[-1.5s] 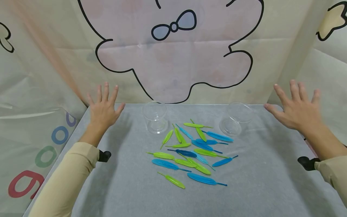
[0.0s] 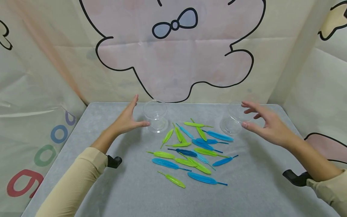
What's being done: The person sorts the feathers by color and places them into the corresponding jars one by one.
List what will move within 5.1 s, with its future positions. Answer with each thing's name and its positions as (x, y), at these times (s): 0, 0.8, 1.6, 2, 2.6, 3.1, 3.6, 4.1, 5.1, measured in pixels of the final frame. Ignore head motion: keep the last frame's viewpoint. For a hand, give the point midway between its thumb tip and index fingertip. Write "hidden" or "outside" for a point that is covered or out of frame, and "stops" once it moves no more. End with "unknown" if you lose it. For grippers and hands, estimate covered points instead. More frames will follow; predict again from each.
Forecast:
blue feather: (219, 136) (219, 136) (219, 136) (219, 136) (219, 136) (217, 136) (217, 135) (216, 136) (216, 127)
left hand: (145, 108) (151, 110) (152, 109) (151, 110) (152, 109) (153, 111) stops
right hand: (247, 114) (233, 134) (229, 138) (230, 140) (231, 139) (230, 139) (230, 139) (231, 138) (229, 128)

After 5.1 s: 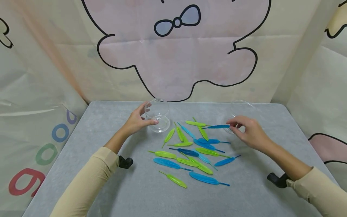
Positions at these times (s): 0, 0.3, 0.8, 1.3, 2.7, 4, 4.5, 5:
blue feather: (218, 127) (217, 122) (211, 114) (199, 106) (172, 96) (158, 112) (162, 121) (161, 115)
right hand: (232, 127) (232, 121) (226, 110) (213, 100) (182, 88) (163, 107) (164, 107) (183, 105)

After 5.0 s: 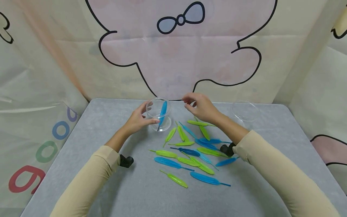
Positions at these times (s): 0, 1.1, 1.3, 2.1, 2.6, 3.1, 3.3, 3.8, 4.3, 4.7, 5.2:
right hand: (185, 104) (213, 129) (215, 133) (220, 138) (219, 138) (219, 138) (219, 138) (218, 137) (219, 135) (218, 132) (218, 129)

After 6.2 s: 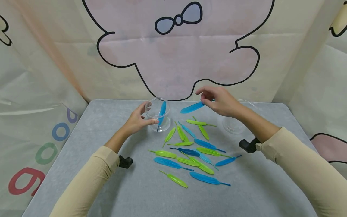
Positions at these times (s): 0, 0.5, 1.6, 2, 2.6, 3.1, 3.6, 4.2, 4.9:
blue feather: (194, 107) (181, 101) (164, 107) (161, 109) (159, 115) (161, 112) stops
right hand: (202, 98) (188, 93) (169, 99) (165, 102) (158, 108) (164, 103) (182, 108) (205, 126) (215, 142)

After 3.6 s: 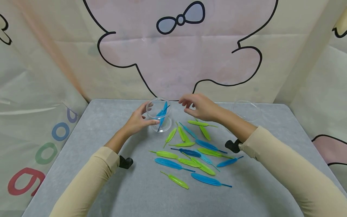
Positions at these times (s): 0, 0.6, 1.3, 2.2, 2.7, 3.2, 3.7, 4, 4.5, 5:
blue feather: (208, 145) (208, 145) (208, 145) (208, 147) (209, 147) (211, 146) (210, 145) (210, 141) (203, 132) (195, 118)
right hand: (184, 108) (207, 127) (217, 143) (217, 145) (217, 144) (218, 141) (218, 137) (217, 132) (209, 123) (202, 109)

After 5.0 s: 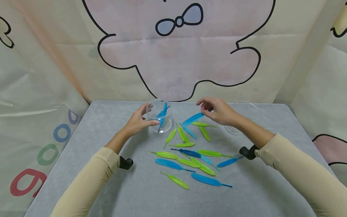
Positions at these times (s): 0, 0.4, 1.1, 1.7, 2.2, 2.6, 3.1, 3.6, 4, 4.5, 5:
blue feather: (194, 119) (187, 108) (172, 101) (162, 110) (159, 114) stops
right hand: (201, 109) (195, 99) (180, 92) (169, 101) (164, 106) (162, 107) (175, 102) (201, 118) (217, 133) (229, 146) (234, 153)

